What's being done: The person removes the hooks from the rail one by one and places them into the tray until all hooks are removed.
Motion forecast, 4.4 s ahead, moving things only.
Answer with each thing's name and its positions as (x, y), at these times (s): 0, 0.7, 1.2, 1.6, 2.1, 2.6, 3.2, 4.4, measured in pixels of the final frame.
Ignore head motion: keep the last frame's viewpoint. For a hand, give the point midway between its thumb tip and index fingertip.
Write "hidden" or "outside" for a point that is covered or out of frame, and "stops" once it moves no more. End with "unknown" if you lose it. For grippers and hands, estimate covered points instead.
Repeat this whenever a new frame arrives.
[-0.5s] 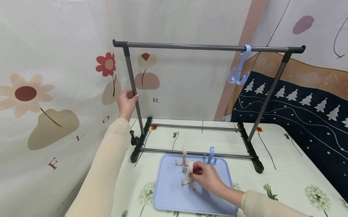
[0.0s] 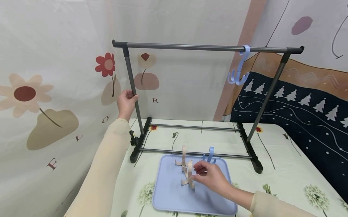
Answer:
right hand: (188, 174) (194, 162) (205, 138) (217, 115) (230, 93) (240, 71) (238, 62) unknown

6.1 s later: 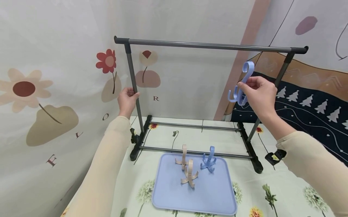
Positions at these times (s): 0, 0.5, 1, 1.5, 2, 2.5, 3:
light blue multi-prong plastic hook: (243, 84) (239, 101) (236, 122) (231, 141) (226, 156) (219, 169) hidden
right hand: (239, 81) (235, 99) (232, 121) (227, 138) (222, 155) (215, 168) unknown

